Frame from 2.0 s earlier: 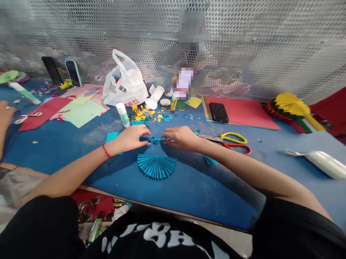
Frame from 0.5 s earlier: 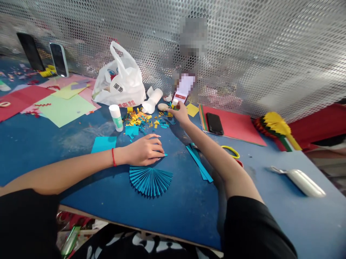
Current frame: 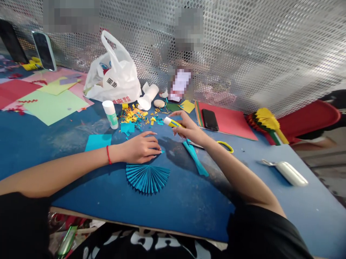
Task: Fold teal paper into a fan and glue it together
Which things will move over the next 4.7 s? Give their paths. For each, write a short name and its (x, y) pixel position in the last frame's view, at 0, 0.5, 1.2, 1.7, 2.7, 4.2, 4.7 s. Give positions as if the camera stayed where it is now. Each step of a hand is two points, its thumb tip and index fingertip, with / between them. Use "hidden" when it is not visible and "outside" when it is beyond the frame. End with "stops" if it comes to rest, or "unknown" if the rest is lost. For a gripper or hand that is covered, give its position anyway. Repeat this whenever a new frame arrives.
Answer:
yellow glue stick: (174, 124) (180, 134) (169, 143) (168, 147) (185, 130) (161, 116) (162, 116)
left hand: (156, 156)/(160, 157) (155, 157)/(159, 157) (156, 162)/(158, 158) (155, 162)/(157, 157) (156, 161)/(160, 156) (121, 116)/(117, 114) (124, 118)/(118, 117)
right hand: (170, 127)/(168, 117) (174, 139)/(174, 132) (163, 148)/(164, 145) (162, 153)/(162, 148) (181, 129)/(181, 128) (158, 113)/(160, 112) (182, 103)/(183, 104)

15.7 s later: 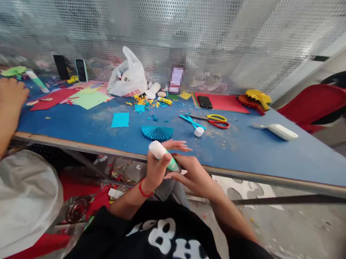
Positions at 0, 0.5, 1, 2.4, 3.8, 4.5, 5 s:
white and green glue stick: (165, 157) (160, 157) (162, 162) (177, 173) (185, 175) (126, 127) (168, 140)
left hand: (167, 151)/(182, 145) (165, 152)/(176, 155) (178, 175)/(173, 174) (199, 175)/(192, 178) (195, 178)/(188, 165) (136, 126)/(134, 120) (186, 143)/(173, 146)
right hand: (164, 178)/(162, 167) (167, 163)/(162, 174) (164, 166)/(158, 174) unknown

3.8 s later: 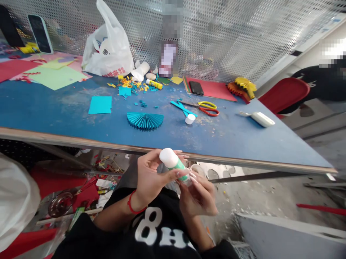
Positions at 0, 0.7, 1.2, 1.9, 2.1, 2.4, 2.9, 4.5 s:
white and green glue stick: (176, 166) (100, 113) (157, 129) (154, 131) (151, 123) (150, 124) stops
small teal paper piece: (156, 107) (156, 107) (157, 107) (158, 103) (161, 97) (161, 96) (129, 206) (145, 175)
left hand: (187, 171)/(180, 156) (114, 110)/(112, 103) (178, 132)/(163, 135) (172, 133)/(162, 136) (163, 125)/(158, 125) (163, 125)/(155, 111) unknown
right hand: (180, 177)/(192, 180) (170, 141)/(166, 138) (160, 105)/(159, 106) (160, 103)/(158, 104) (162, 99)/(161, 100) (163, 97)/(162, 98) (149, 188)/(142, 194) (184, 170)/(188, 170)

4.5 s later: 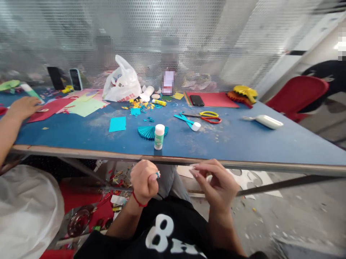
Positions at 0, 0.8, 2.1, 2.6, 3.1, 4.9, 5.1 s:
small teal paper piece: (158, 174) (178, 170) (168, 171) (163, 169) hidden hidden hidden
bunch of yellow, orange and red paper fans: (243, 95) (243, 95) (243, 95) (243, 95) (243, 95) (244, 89) (248, 86)
left hand: (152, 175)/(155, 177) (169, 158)/(172, 177) (162, 168)/(167, 175) (159, 168)/(165, 174) (167, 170)/(168, 176) (187, 143)/(186, 144) (189, 143)/(188, 145)
right hand: (190, 171)/(192, 169) (183, 179)/(182, 177) (172, 173)/(171, 173) (170, 173)/(169, 173) (171, 172)/(172, 179) (245, 94)/(246, 96) (245, 100)/(250, 99)

